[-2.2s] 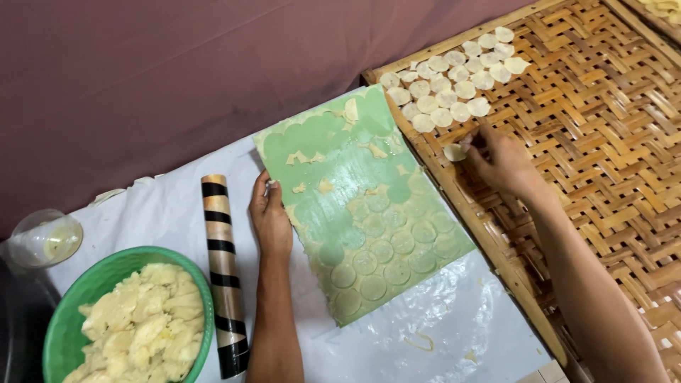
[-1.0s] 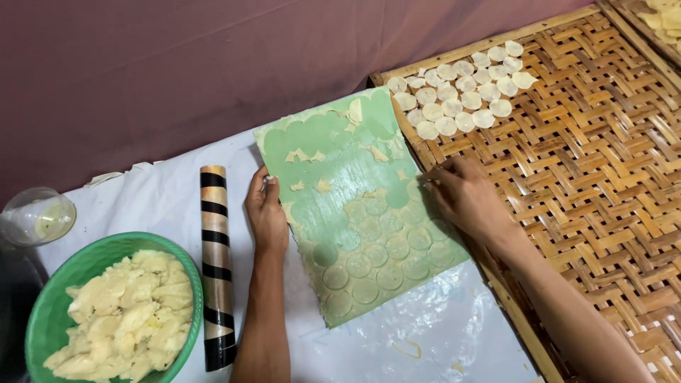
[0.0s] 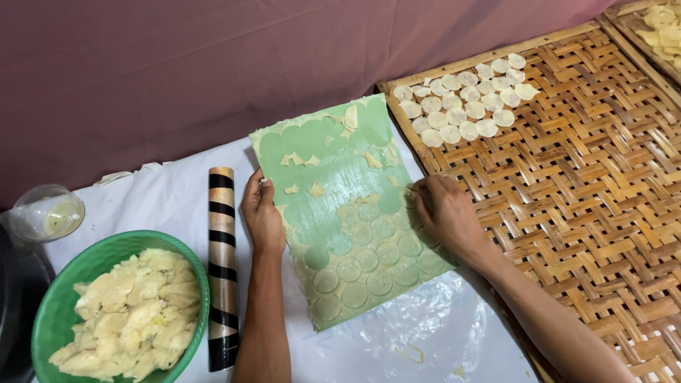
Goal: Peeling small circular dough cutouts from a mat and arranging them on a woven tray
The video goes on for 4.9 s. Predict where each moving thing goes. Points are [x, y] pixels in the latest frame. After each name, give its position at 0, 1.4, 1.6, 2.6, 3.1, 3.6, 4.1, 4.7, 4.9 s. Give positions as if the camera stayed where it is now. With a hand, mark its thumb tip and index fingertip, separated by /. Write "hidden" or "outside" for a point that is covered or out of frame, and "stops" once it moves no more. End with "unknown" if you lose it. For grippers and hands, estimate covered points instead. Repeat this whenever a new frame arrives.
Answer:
round dough cutout: [411, 196] [467, 155] [508, 122] [519, 114] stops
round dough cutout: [403, 219] [403, 219] [403, 219] [403, 219] [408, 219] [471, 168] [534, 110] stops
left hand: [267, 183]/[268, 165] [269, 183]/[272, 166] [271, 182]/[273, 166] [270, 182]/[272, 164] [270, 182]/[271, 164] [270, 181]/[270, 165] [281, 180]/[284, 164] [276, 180]/[278, 162] [270, 180]/[272, 162]
right hand: [416, 196]/[420, 190] [476, 159]/[481, 150] [516, 123]/[518, 123] [421, 218]/[417, 207] [411, 226]/[412, 216] [479, 170]/[481, 161] [549, 109]/[547, 109] [474, 165]/[467, 162] [407, 226]/[401, 212]

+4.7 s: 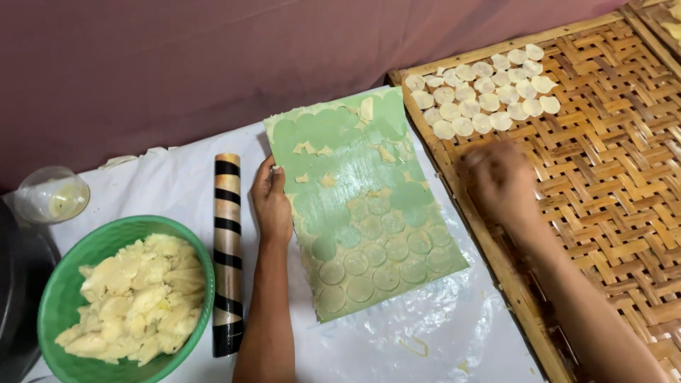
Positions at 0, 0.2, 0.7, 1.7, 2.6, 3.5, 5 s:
round dough cutout: [393, 222] [393, 222] [392, 220] [438, 155] [445, 146] stops
right hand: [483, 158]/[476, 155] [412, 220]/[407, 205] [398, 227]/[396, 214] [448, 153]/[449, 148] [455, 143]/[457, 145] [398, 181]/[395, 171] [412, 184]/[411, 169]

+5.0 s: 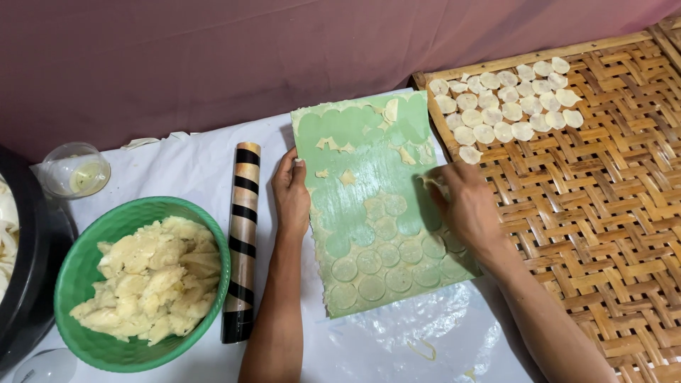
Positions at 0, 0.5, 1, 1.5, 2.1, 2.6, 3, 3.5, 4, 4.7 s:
round dough cutout: [395, 204] [396, 202] [421, 199] [485, 156] [497, 154] stops
round dough cutout: [375, 207] [375, 207] [375, 207] [375, 207] [375, 207] [375, 207] [373, 209] [492, 154] [517, 145] [516, 147]
right hand: [433, 189]/[433, 174] [398, 208]/[398, 201] [426, 196]/[427, 191] [496, 157]/[493, 150] [497, 152]/[526, 127] [384, 215]/[374, 200] [379, 213]/[379, 205] [500, 155]/[502, 147] [523, 146]/[529, 136] [492, 159]/[497, 141]

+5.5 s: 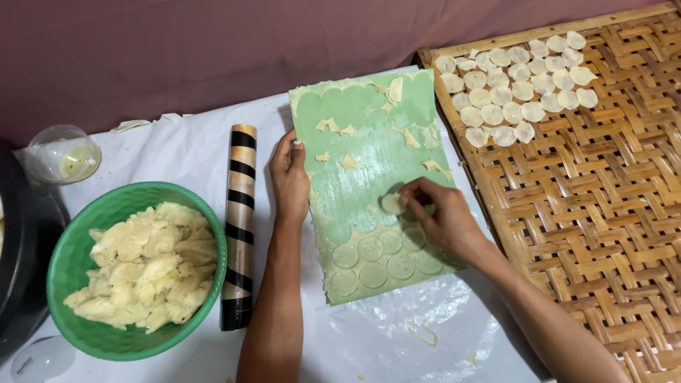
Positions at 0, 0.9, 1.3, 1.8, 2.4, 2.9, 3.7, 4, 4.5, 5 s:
round dough cutout: [393, 203] [545, 126] [544, 125] [541, 128] stops
round dough cutout: [437, 233] [437, 233] [437, 233] [437, 233] [437, 233] [437, 233] [434, 232] [434, 230] [523, 151] [558, 120]
right hand: [407, 204]/[402, 196] [550, 120]/[555, 126] [558, 124]/[563, 115] [551, 128]/[553, 128] [567, 127]/[577, 118] [480, 211]/[475, 197] [436, 240]/[439, 220] [442, 239]/[442, 230] [534, 150]/[538, 143] [574, 110]/[574, 109]

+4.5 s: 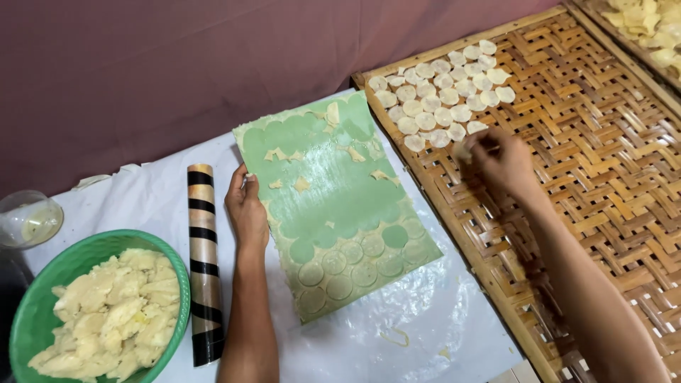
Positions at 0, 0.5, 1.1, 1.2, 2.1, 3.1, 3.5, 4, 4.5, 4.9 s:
green mat: [334, 206] [336, 206] [333, 204] [333, 204] [334, 206] [336, 202] [327, 193] stops
round dough cutout: [462, 152] [485, 121] stops
round dough cutout: [372, 245] [372, 245] [372, 245] [372, 245] [379, 237] [502, 114] [494, 117] stops
round dough cutout: [352, 252] [352, 252] [352, 252] [352, 252] [352, 252] [352, 252] [352, 252] [352, 252] [344, 240] [346, 238]
left hand: [250, 179]/[251, 161] [255, 177]/[259, 161] [247, 177]/[250, 158] [246, 178]/[248, 159] [247, 179]/[250, 161] [255, 175]/[258, 160] [238, 179]/[238, 163] stops
right hand: [471, 150]/[473, 143] [495, 110]/[497, 109] [423, 210]/[423, 204] [411, 240]/[408, 233] [393, 241]/[390, 232] [517, 113]/[510, 106] [383, 226]/[378, 219] [353, 246]/[357, 239] [355, 244]/[355, 235] [366, 234]/[365, 223]

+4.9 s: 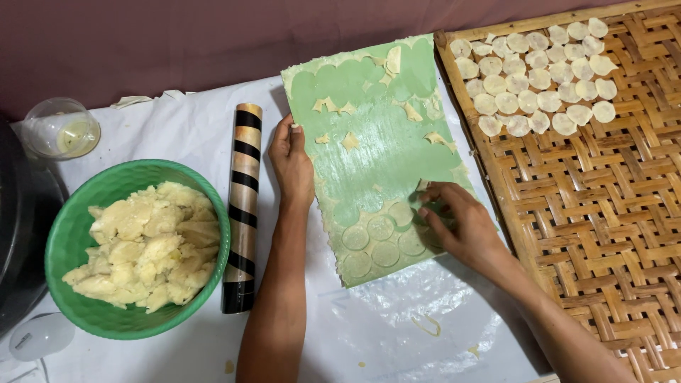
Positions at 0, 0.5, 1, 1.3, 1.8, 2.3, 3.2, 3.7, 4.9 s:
round dough cutout: [400, 214] [400, 214] [400, 214] [400, 214] [400, 211] [407, 217] [506, 153] [499, 143] [498, 144]
right hand: [424, 214]/[425, 202] [439, 179]/[436, 166] [434, 182]/[429, 167] [431, 190]/[421, 177] [403, 219]/[405, 207] [415, 218]/[403, 194] [515, 157]/[516, 149] [496, 142]/[508, 137] [388, 230]/[389, 222]

